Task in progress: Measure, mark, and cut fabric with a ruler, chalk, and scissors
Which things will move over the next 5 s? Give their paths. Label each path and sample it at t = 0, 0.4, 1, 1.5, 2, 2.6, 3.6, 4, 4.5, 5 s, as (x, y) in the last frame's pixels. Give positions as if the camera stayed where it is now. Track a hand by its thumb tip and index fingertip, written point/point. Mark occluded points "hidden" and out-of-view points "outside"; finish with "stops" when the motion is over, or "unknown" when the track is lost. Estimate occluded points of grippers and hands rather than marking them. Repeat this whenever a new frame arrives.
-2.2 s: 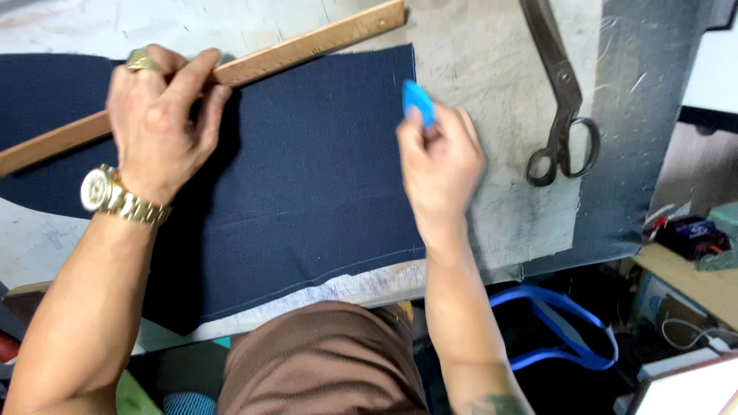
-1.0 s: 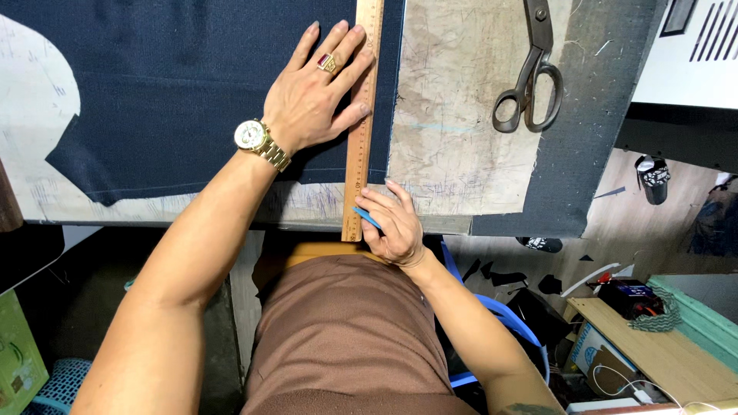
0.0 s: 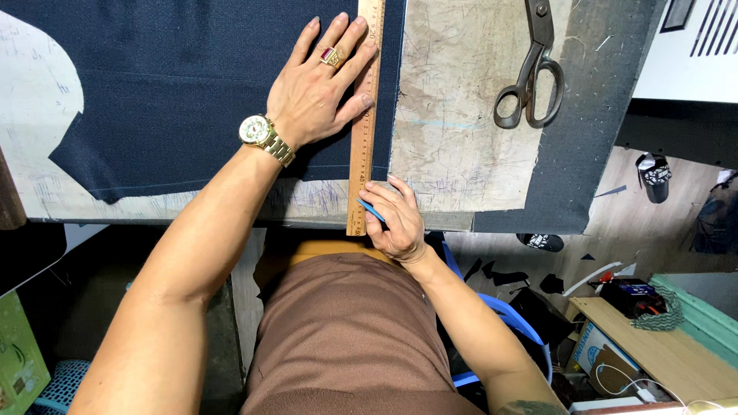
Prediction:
wooden ruler: (368, 86) (367, 87) (368, 85) (369, 83) (363, 58) (358, 50) (365, 72) (365, 77) (359, 70) (355, 58)
blue tailor's chalk: (371, 211) (371, 211) (372, 210) (375, 209) outside outside (385, 207) (464, 168) outside outside
left hand: (373, 95)/(376, 44) (374, 95)/(376, 43) (374, 94)/(375, 43) (376, 93)/(377, 40) (369, 90)/(371, 37) (363, 83)/(367, 34) (371, 92)/(374, 44) (370, 99)/(373, 46) (364, 94)/(368, 43) (361, 89)/(365, 38)
right hand: (371, 212)/(363, 198) (370, 212)/(364, 197) (371, 211)/(364, 196) (374, 208)/(366, 195) outside outside (382, 212)/(380, 206) (458, 172)/(463, 162) outside outside

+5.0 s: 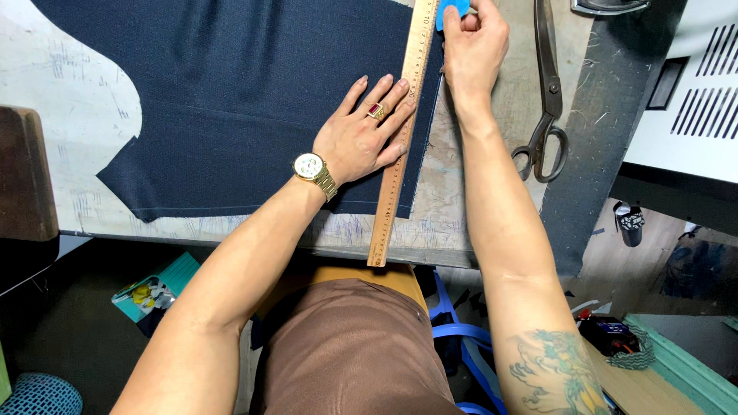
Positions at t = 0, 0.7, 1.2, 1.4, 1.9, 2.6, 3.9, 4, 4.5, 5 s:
wooden ruler: (405, 115) (402, 129) (432, 138) (484, 168) (491, 190) stops
blue tailor's chalk: (451, 10) (410, 194) (529, 227) stops
large metal tailor's scissors: (551, 97) (551, 97) (551, 97) (551, 97) (550, 118) (414, 284) (408, 266) (407, 267) (411, 258) (410, 249)
left hand: (406, 140)/(416, 101) (408, 142)/(416, 104) (441, 167)/(447, 123) (475, 217)/(486, 183) (369, 194)/(377, 174) (394, 217)/(403, 190) (406, 210)/(411, 209) stops
right hand: (452, 10)/(456, 24) (408, 204)/(405, 203) (537, 230)/(549, 225) (549, 189)/(563, 174) (533, 183)/(541, 172) (416, 323)/(396, 322) (390, 308)/(388, 301) (390, 307)/(387, 302) (393, 302)/(391, 289) (387, 284)/(391, 279)

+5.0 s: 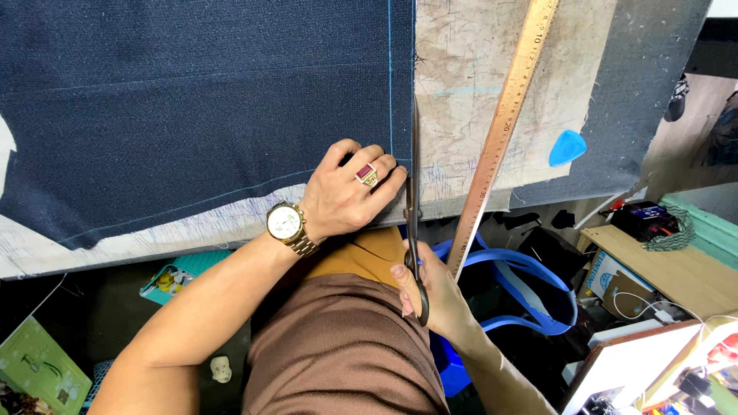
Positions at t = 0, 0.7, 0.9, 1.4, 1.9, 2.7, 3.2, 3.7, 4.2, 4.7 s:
large metal tailor's scissors: (413, 213) (414, 198) (414, 187) (412, 175) (414, 174) (412, 151) (415, 152) (415, 146) (410, 110) (412, 102)
left hand: (396, 178)/(402, 173) (397, 176)/(400, 173) (395, 175)/(400, 170) (395, 174)/(400, 169) (397, 174)/(400, 171) (389, 175)/(400, 169) (390, 176)/(402, 169) (388, 171)/(401, 168) (379, 167)/(394, 169) (378, 176)/(394, 168)
right hand: (392, 264)/(398, 249) (399, 271)/(396, 244) (396, 255)/(395, 234) (387, 239)/(397, 219) (387, 238)/(395, 223) (385, 226)/(394, 203) (391, 222)/(397, 207) (396, 228)/(397, 207) (390, 190)/(389, 196) (393, 190)/(395, 197)

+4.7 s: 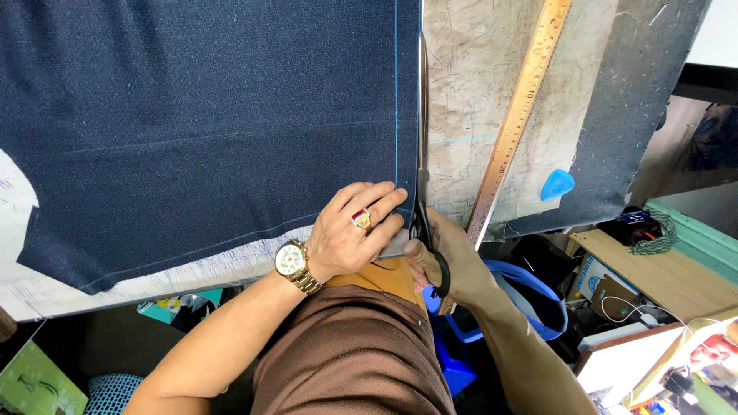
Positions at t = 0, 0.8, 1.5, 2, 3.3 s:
large metal tailor's scissors: (422, 173) (423, 138) (424, 112) (423, 105) (659, 91)
left hand: (390, 234)/(403, 221) (389, 225)/(399, 219) (389, 228)/(392, 223) (384, 234)/(386, 228) (304, 317)/(302, 325)
right hand: (401, 239)/(401, 241) (399, 204)/(396, 205) (402, 172)/(401, 183) (397, 166)/(405, 183) (604, 135)/(647, 125)

